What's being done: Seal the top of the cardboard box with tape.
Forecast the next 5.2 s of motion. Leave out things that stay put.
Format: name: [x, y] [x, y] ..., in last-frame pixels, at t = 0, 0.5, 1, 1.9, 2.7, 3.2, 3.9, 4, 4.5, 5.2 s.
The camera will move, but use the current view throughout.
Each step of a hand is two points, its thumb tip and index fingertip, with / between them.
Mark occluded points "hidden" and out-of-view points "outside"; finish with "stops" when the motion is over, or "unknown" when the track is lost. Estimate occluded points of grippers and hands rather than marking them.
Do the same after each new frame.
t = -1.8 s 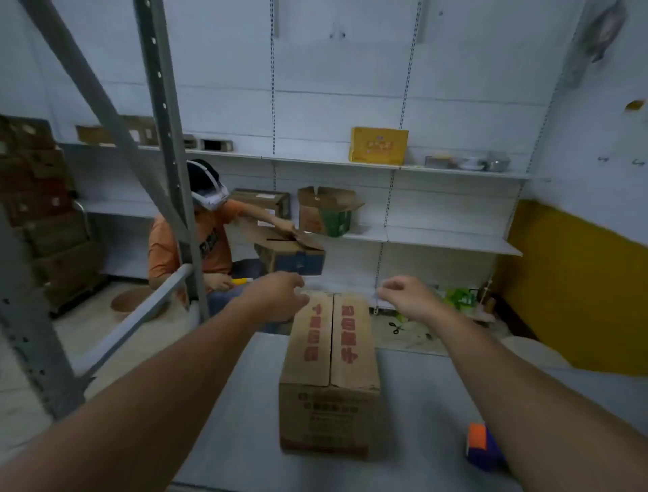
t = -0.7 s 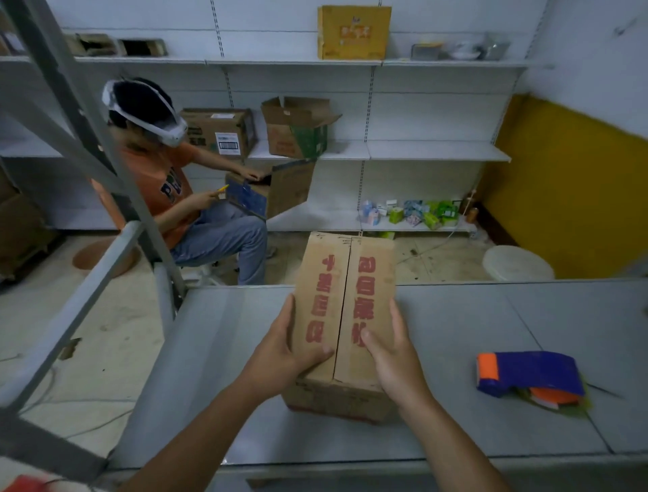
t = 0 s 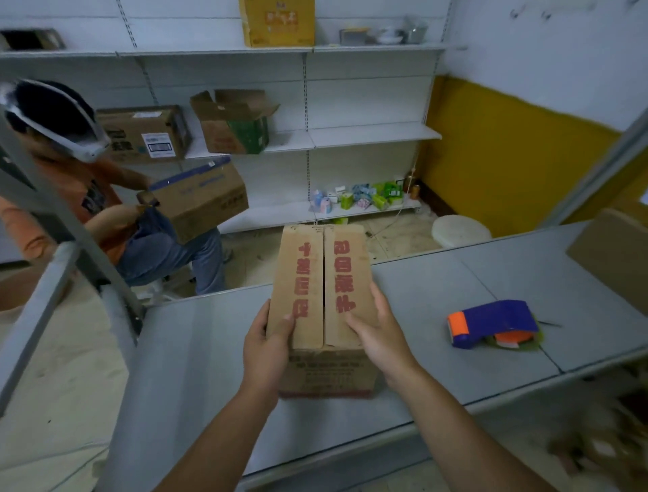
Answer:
blue and orange tape dispenser with tape roll: [494, 326] [494, 326] [494, 326] [497, 326] [502, 323] [513, 283] [523, 227] [511, 228] [441, 241] [384, 253]
left hand: [291, 311]/[290, 295] [305, 302]/[285, 271] [462, 299]/[448, 285] [438, 339]/[424, 318] [445, 328]/[441, 322] [452, 301]/[441, 301] [430, 248]/[424, 247] [413, 255]/[404, 256] [315, 271]/[311, 270] [299, 200]/[289, 203]
right hand: [345, 309]/[366, 276] [357, 292]/[354, 281] [475, 280]/[471, 285] [470, 316]/[483, 321] [487, 312]/[490, 319] [497, 276]/[493, 280] [495, 219]/[488, 218] [484, 219]/[472, 219] [423, 228]/[406, 232] [383, 243]/[378, 244]

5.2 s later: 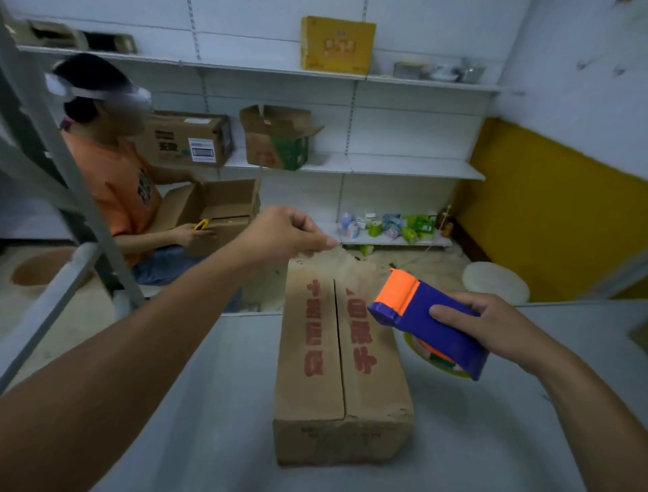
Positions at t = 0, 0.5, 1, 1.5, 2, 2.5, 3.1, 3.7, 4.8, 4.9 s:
brown cardboard box with red characters: [339, 360] [339, 360] [339, 360] [339, 360] [339, 360] [339, 360] [339, 360] [339, 360] [312, 409] [307, 408]
blue and orange tape dispenser with tape roll: [430, 324] [436, 316] [414, 317] [419, 353] [376, 342] [337, 342] [326, 353] [330, 363] [387, 414] [432, 451]
left hand: [337, 242]/[325, 243] [343, 239]/[333, 245] [316, 269]/[305, 277] [295, 298]/[287, 309] [259, 298]/[251, 311] [263, 280]/[251, 286] [266, 310]/[268, 315] [283, 320]/[302, 278] [272, 400]/[314, 308] [275, 400]/[314, 308]
right hand: [428, 309]/[420, 306] [427, 288]/[428, 301] [400, 290]/[408, 308] [403, 316]/[397, 326] [360, 305]/[363, 315] [325, 297]/[325, 319] [316, 313]/[316, 334] [321, 322]/[324, 343] [405, 386]/[389, 387] [452, 418]/[425, 408]

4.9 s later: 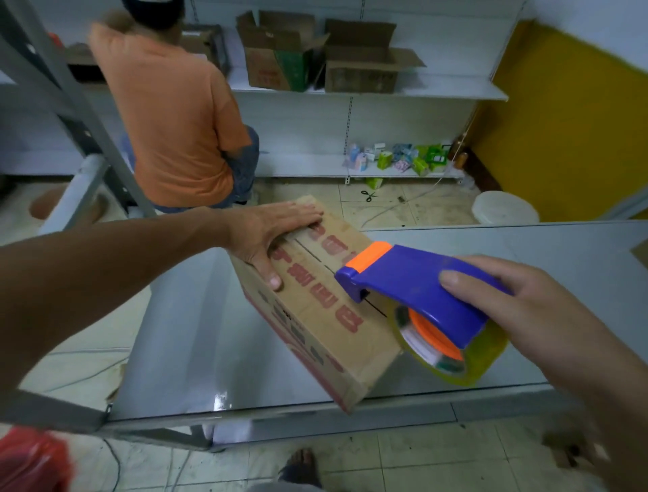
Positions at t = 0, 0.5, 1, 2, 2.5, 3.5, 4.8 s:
brown cardboard box with red characters: [316, 302] [328, 300] [321, 302] [340, 302] [391, 311] [374, 289] [371, 285]
blue and orange tape dispenser with tape roll: [425, 304] [516, 392] [482, 408] [509, 411] [539, 457] [516, 449] [479, 464]
left hand: [286, 285]/[321, 214] [287, 285]/[324, 217] [286, 285]/[322, 218] [287, 285]/[324, 218] [439, 340]/[433, 303] [399, 301]/[408, 283] [397, 301]/[411, 284]
right hand: [446, 275]/[422, 274] [570, 407]/[518, 340] [530, 411]/[503, 369] [538, 429]/[523, 389] [512, 444]/[464, 391] [457, 383]/[434, 397] [429, 384]/[432, 421]

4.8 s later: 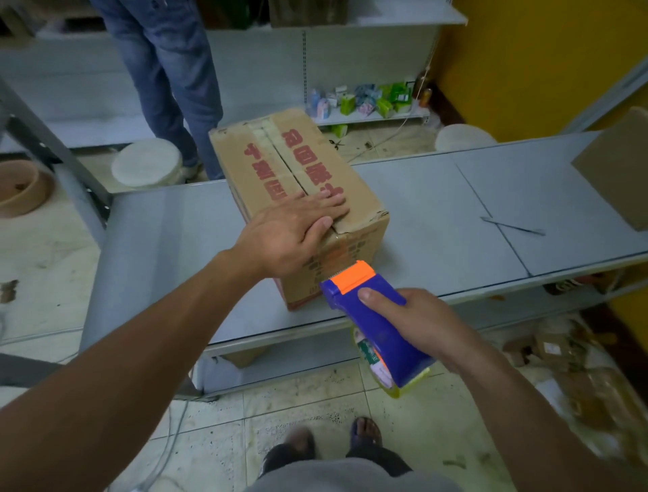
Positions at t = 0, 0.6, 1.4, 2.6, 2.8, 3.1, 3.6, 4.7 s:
brown cardboard box with red characters: [301, 203] [296, 206] [298, 196] [322, 173] [329, 172] [322, 173] [311, 178] [289, 173]
blue and orange tape dispenser with tape roll: [377, 325] [436, 396] [428, 286] [423, 199] [434, 198] stops
left hand: [329, 216]/[346, 202] [329, 213]/[346, 198] [334, 236]/[346, 192] [329, 233]/[329, 164] [353, 189]/[329, 140] [349, 184]/[329, 149] [316, 195]/[290, 174] [201, 119]/[139, 93]
right hand: [362, 287]/[370, 322] [403, 358]/[426, 375] [434, 270]/[429, 267] [420, 188]/[427, 178] [371, 139]/[369, 128] [300, 144]/[295, 127] [300, 119]/[310, 97] [376, 136]/[387, 133]

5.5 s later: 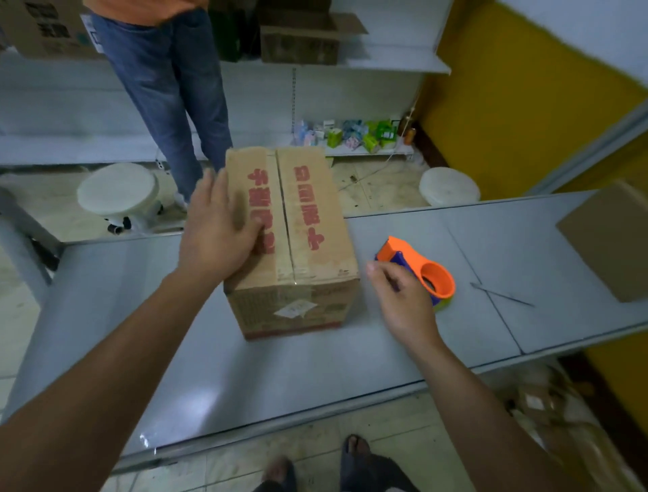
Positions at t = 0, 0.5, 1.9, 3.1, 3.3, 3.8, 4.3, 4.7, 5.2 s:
blue and orange tape dispenser with tape roll: [417, 272] [418, 272] [411, 297] [413, 331] [424, 333] [432, 372] [422, 365] [419, 330] [393, 391]
left hand: [262, 213]/[230, 166] [332, 238]/[318, 208] [370, 273]/[386, 257] [358, 267]/[366, 268] [361, 264]/[368, 266] [323, 257]/[328, 255] [280, 260]/[286, 258] [227, 274]/[232, 271] [252, 270]/[255, 272]
right hand: [368, 266]/[360, 271] [399, 274]/[425, 273] [415, 325]/[431, 321] [437, 353]/[411, 339] [448, 353]/[418, 343] [456, 382]/[429, 374] [435, 375]/[422, 370] [437, 347]/[433, 339] [405, 416]/[392, 386]

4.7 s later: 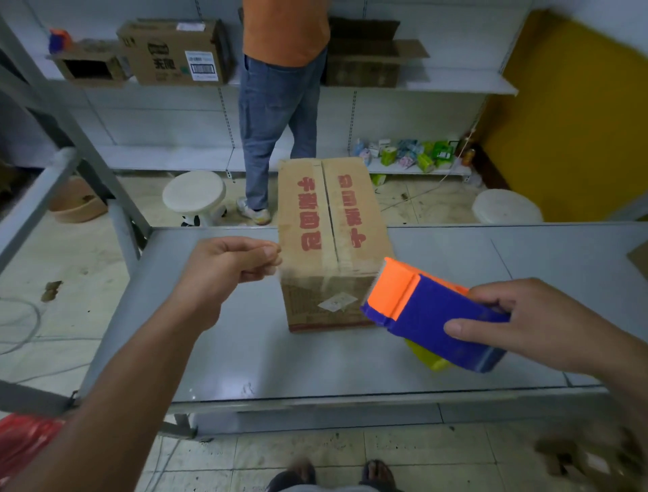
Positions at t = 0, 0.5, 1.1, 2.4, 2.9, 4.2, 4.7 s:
blue and orange tape dispenser with tape roll: [435, 315] [408, 372] [400, 390] [420, 337] [440, 306] [474, 284] [457, 308]
left hand: [275, 252]/[279, 249] [295, 250]/[297, 252] [332, 249]/[333, 249] [378, 203]/[384, 202] [388, 210]/[380, 142] [494, 325]/[446, 240] [403, 175]/[401, 163]
right hand: [449, 329]/[450, 328] [414, 390]/[409, 373] [418, 424]/[391, 401] [447, 328]/[410, 314] [504, 326]/[461, 314] [505, 285]/[467, 299] [463, 286]/[439, 301]

